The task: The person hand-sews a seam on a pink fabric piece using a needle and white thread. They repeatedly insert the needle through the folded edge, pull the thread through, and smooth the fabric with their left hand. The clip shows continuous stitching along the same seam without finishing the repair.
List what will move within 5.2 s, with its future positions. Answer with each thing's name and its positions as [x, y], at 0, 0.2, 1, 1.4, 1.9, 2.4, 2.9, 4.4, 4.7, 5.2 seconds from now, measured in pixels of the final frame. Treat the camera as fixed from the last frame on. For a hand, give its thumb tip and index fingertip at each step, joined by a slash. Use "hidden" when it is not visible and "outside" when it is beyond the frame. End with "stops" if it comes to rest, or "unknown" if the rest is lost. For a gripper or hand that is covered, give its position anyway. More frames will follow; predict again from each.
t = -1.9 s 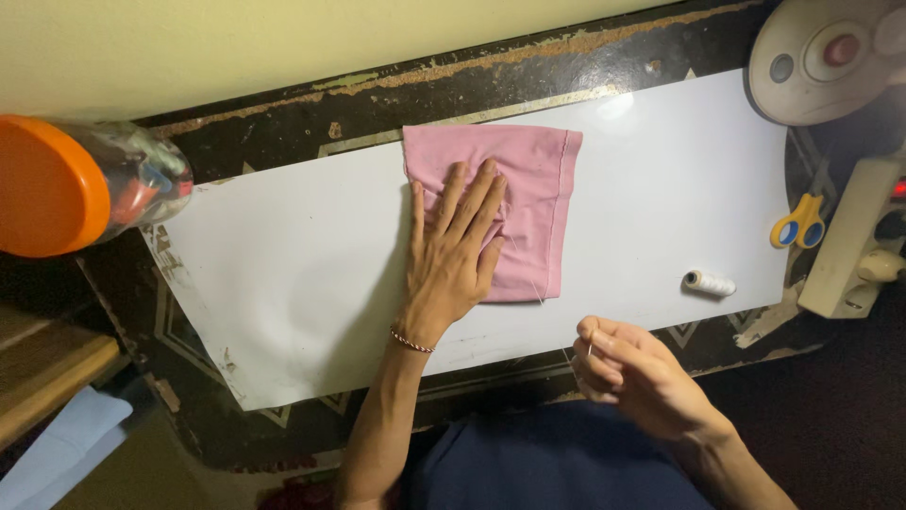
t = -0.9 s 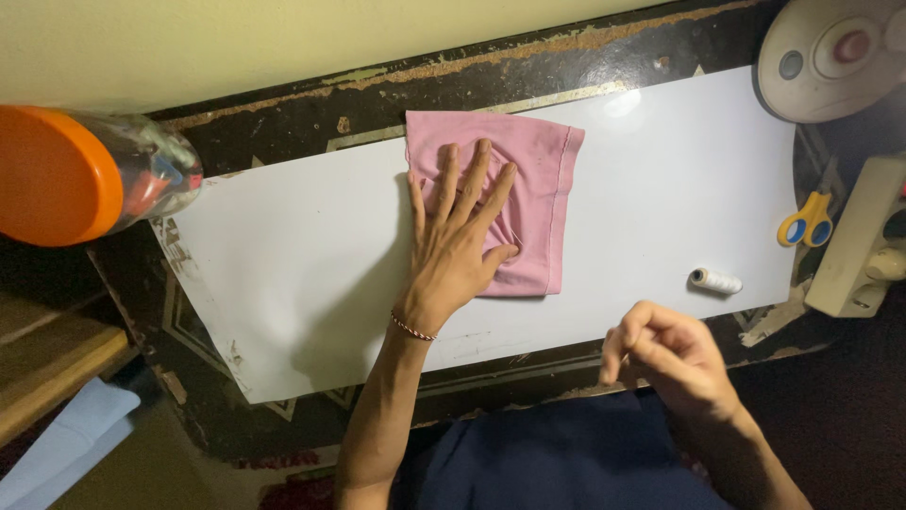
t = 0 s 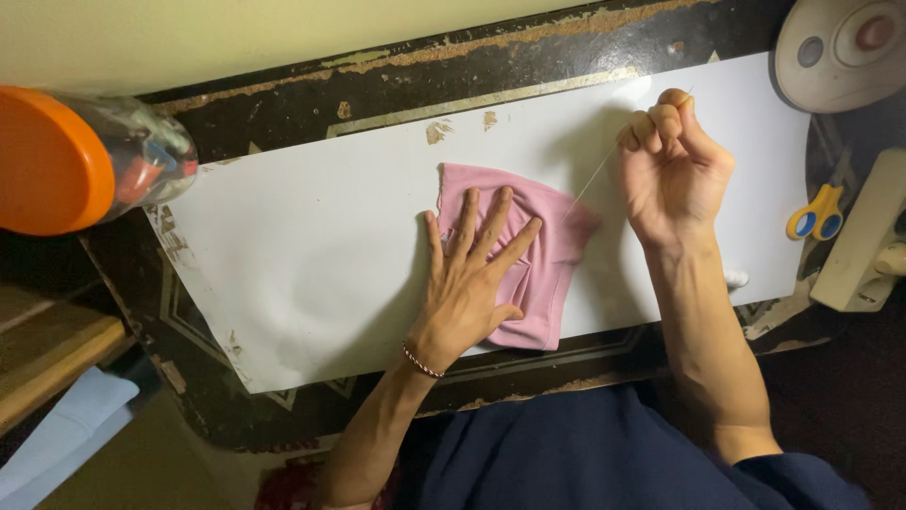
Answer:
pink fabric piece: [511, 255] [513, 251] [499, 215] [498, 215] [499, 222] [517, 253] [519, 246] [516, 224] stops
sewing needle with white thread: [687, 96] [726, 138] [631, 329] [591, 360] [735, 259] [698, 94] [782, 196] [527, 254] stops
left hand: [520, 321]/[539, 222] [526, 312]/[533, 221] [525, 238]/[523, 170] [524, 243]/[521, 170] [523, 270]/[526, 179] [531, 307]/[548, 210] [530, 303]/[547, 200] [523, 257]/[509, 249] [525, 254]/[514, 252] [527, 263]/[514, 263]
right hand: [694, 96]/[682, 107] [725, 166]/[711, 155] [645, 334]/[633, 334] [603, 370]/[601, 378] [742, 273]/[716, 256] [700, 106]/[680, 115] [825, 181]/[810, 186] [547, 259]/[547, 248] stops

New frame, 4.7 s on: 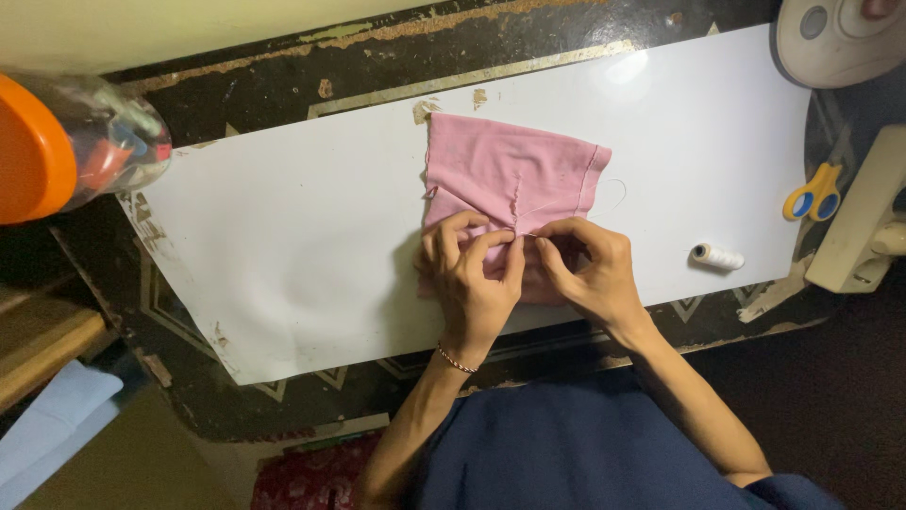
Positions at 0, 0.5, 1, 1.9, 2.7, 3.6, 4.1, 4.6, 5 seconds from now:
left hand: [520, 239]/[509, 237] [521, 249]/[509, 249] [521, 247]/[509, 248] [504, 237]/[497, 234] [509, 242]/[503, 238] [510, 242]/[503, 236] [511, 242]/[505, 237] [511, 236]/[507, 228] [496, 235]/[490, 234]

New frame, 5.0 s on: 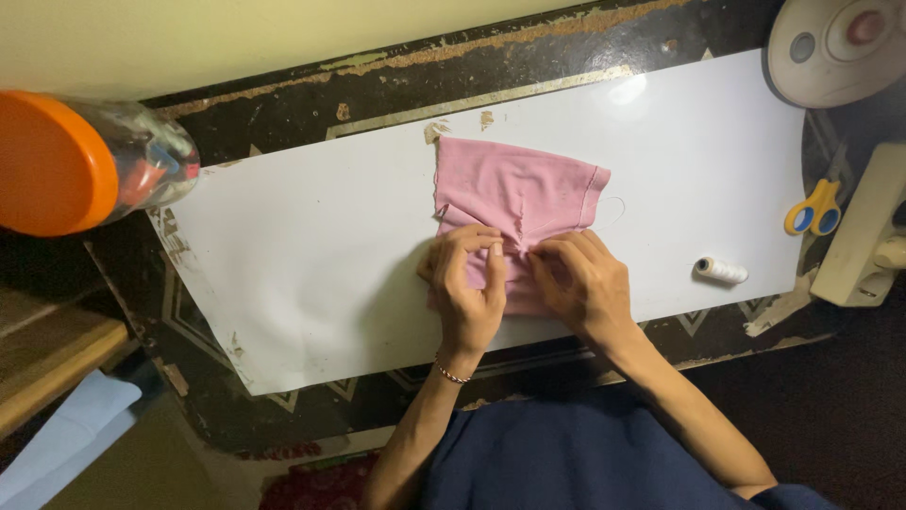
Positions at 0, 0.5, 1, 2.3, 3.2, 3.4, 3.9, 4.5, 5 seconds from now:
pink fabric piece: [515, 224] [512, 225] [515, 227] [514, 221] [514, 222] [513, 221] [513, 219] [506, 227] [507, 258]
sewing needle with white thread: [521, 251] [564, 253] [537, 273] [522, 251] [530, 253] [550, 240] [546, 249] [613, 173] [635, 73]
left hand: [500, 245]/[494, 244] [502, 253]/[500, 250] [527, 257]/[521, 232] [518, 249]/[510, 244] [520, 257]/[520, 249] [524, 253]/[524, 245] [531, 260]/[520, 226] [544, 283]/[511, 198] [539, 327]/[514, 227]
right hand: [532, 256]/[539, 250] [578, 257]/[575, 261] [551, 287]/[544, 279] [549, 336]/[539, 302] [540, 260]/[543, 252] [558, 246]/[563, 241] [562, 249]/[566, 241] [632, 157]/[617, 163] [661, 66]/[643, 87]

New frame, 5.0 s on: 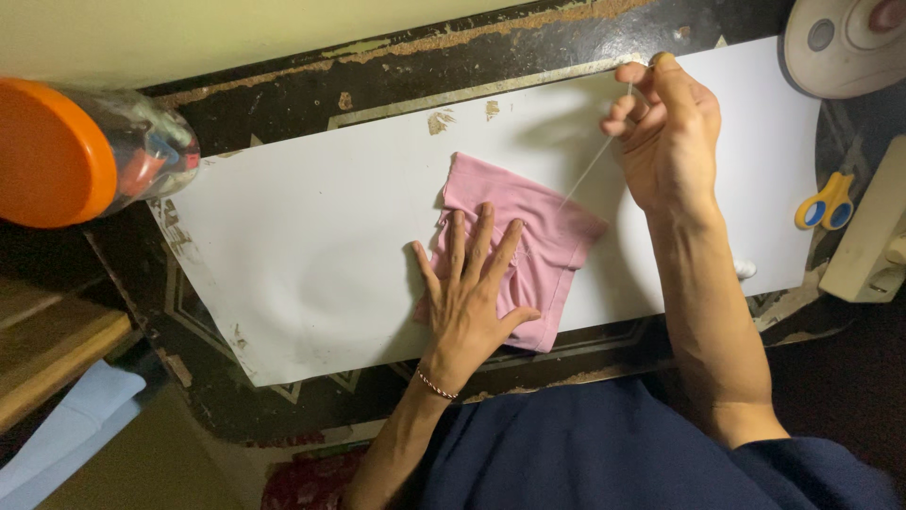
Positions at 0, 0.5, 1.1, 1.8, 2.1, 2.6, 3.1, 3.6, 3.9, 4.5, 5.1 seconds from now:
pink fabric piece: [510, 254] [490, 204] [487, 194] [514, 234] [517, 247] [522, 244] [517, 201] stops
sewing needle with white thread: [641, 65] [648, 255] [614, 292] [702, 183] [648, 90] [642, 98] [803, 191] [556, 235] [558, 220] [536, 231] [526, 234]
left hand: [542, 323]/[517, 222] [534, 263]/[479, 158] [538, 262]/[484, 146] [536, 307]/[523, 189] [535, 326]/[531, 207] [545, 320]/[531, 202] [539, 236]/[526, 179] [529, 240]/[517, 223] [520, 244]/[508, 239] [522, 236]/[509, 229] [518, 235]/[507, 234]
right hand: [668, 57]/[650, 79] [662, 247]/[643, 258] [625, 293]/[615, 302] [722, 203]/[699, 206] [664, 88]/[649, 96] [644, 101]/[643, 114] [789, 198]/[795, 193] [566, 228]/[558, 235] [570, 219]/[560, 225] [548, 239]/[548, 234] [541, 236]/[539, 229]

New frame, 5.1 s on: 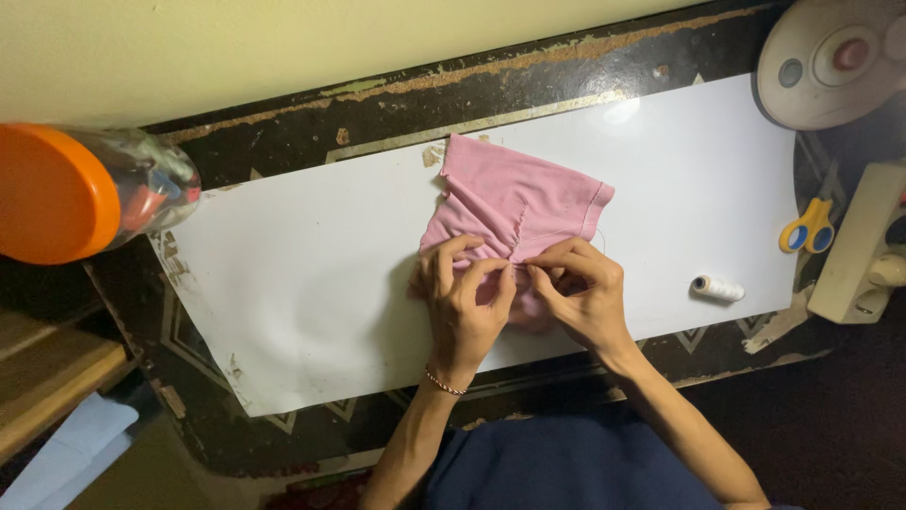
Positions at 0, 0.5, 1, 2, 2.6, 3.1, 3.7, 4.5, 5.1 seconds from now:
left hand: [511, 266]/[500, 266] [513, 270]/[506, 266] [509, 256]/[502, 255] [508, 257]/[502, 254] [509, 260]/[501, 260] [514, 262]/[506, 258] [474, 243]/[478, 238] [512, 263]/[507, 235] [513, 261]/[513, 257]
right hand: [533, 267]/[532, 260] [530, 269]/[529, 258] [538, 268]/[532, 257] [536, 271]/[532, 258] [530, 266]/[528, 253] [529, 265]/[528, 253] [538, 276]/[536, 267] [531, 315]/[508, 288] [551, 285]/[557, 285]

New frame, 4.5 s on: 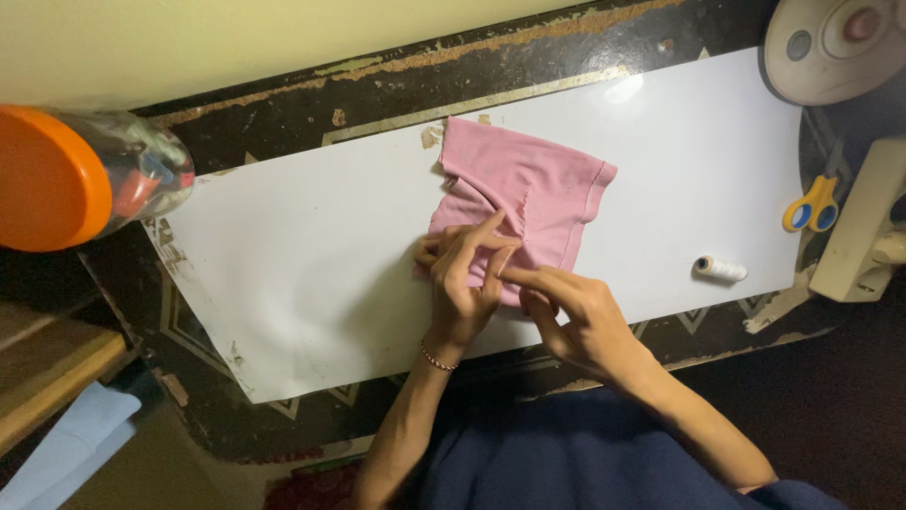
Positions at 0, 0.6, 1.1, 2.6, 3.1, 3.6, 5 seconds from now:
pink fabric piece: [517, 213] [514, 212] [517, 213] [495, 212] [495, 205] [524, 249] [532, 212]
sewing needle with white thread: [510, 252] [512, 250] [519, 242] [662, 274] [686, 267] [721, 192] [551, 241]
left hand: [508, 246]/[503, 218] [509, 244]/[509, 240] [510, 246]/[509, 240] [528, 263]/[489, 179] [527, 270]/[492, 172] [521, 330]/[531, 229] [536, 248]/[529, 235]
right hand: [528, 299]/[505, 271] [548, 267]/[554, 268] [522, 253]/[527, 237] [678, 267]/[673, 282] [682, 275]/[676, 283] [729, 182]/[744, 188] [570, 243]/[561, 236]

